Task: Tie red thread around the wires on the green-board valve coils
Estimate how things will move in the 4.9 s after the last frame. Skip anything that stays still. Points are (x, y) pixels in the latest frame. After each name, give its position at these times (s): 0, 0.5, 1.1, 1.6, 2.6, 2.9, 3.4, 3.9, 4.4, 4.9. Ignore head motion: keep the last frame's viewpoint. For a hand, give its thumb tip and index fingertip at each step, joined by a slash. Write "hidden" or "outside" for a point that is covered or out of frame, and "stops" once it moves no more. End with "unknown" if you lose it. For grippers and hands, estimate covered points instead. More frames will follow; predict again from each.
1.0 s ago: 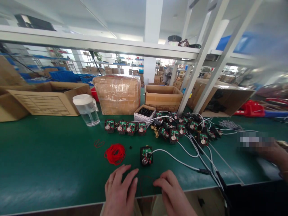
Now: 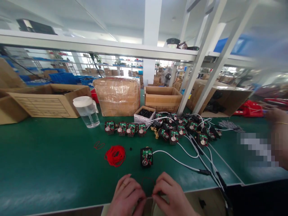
thin red thread loop: (149, 190) (147, 163) (146, 158) (146, 154) (146, 151) (146, 151) (146, 150) (146, 150) hidden hidden
left hand: (140, 195)/(144, 199) (141, 163)/(142, 166) (142, 157)/(142, 159) (140, 151)/(141, 154) (139, 152)/(140, 154) (140, 152)/(140, 153) (142, 152)/(140, 152) (142, 150)/(140, 151) (144, 149)/(144, 149) (143, 149)/(144, 151)
right hand: (158, 195)/(154, 197) (152, 163)/(152, 164) (151, 156)/(151, 157) (153, 153)/(151, 154) (153, 152)/(151, 151) (151, 153)/(150, 149) (150, 153)/(149, 148) (152, 150)/(151, 151) (150, 149)/(149, 148) (150, 147)/(149, 149)

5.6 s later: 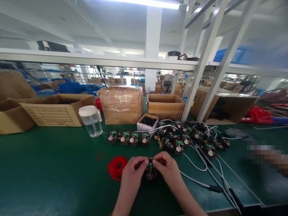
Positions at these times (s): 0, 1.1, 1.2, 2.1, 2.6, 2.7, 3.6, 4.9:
left hand: (147, 160)/(148, 161) (146, 162)/(147, 159) (146, 163)/(146, 159) (144, 168)/(146, 160) (144, 171)/(145, 160) (145, 171)/(145, 160) (144, 170)/(145, 160) (147, 162)/(147, 163)
right hand: (154, 161)/(154, 162) (154, 160)/(154, 162) (155, 160)/(154, 162) (157, 164)/(154, 162) (158, 166)/(154, 162) (159, 166)/(154, 162) (161, 176)/(153, 162) (152, 161)/(155, 164)

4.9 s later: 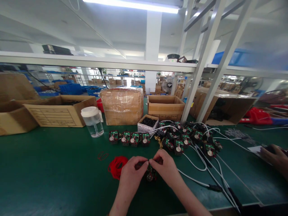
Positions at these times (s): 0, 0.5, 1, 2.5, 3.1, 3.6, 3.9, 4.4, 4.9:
left hand: (147, 162)/(147, 163) (146, 163)/(146, 161) (148, 161)/(146, 161) (145, 175)/(145, 160) (146, 182)/(145, 161) (145, 179)/(146, 160) (145, 179)/(146, 160) (144, 169)/(146, 160) (145, 177)/(146, 160)
right hand: (152, 161)/(155, 163) (152, 161)/(155, 163) (158, 157)/(155, 162) (161, 174)/(154, 161) (159, 182)/(154, 161) (158, 181)/(153, 161) (159, 178)/(154, 160) (159, 172)/(153, 159) (158, 180)/(153, 159)

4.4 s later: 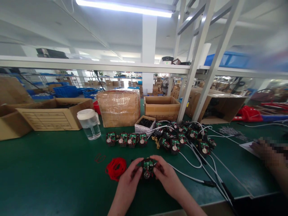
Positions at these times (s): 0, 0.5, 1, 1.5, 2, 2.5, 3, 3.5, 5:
left hand: (141, 169)/(143, 160) (142, 177)/(143, 160) stops
right hand: (156, 171)/(150, 159) (155, 179)/(150, 159) (155, 181)/(151, 159) (155, 181)/(151, 159) (156, 178)/(152, 157) (145, 125)/(145, 124) (142, 126)/(144, 123) (141, 119)/(143, 118) (158, 175)/(157, 169)

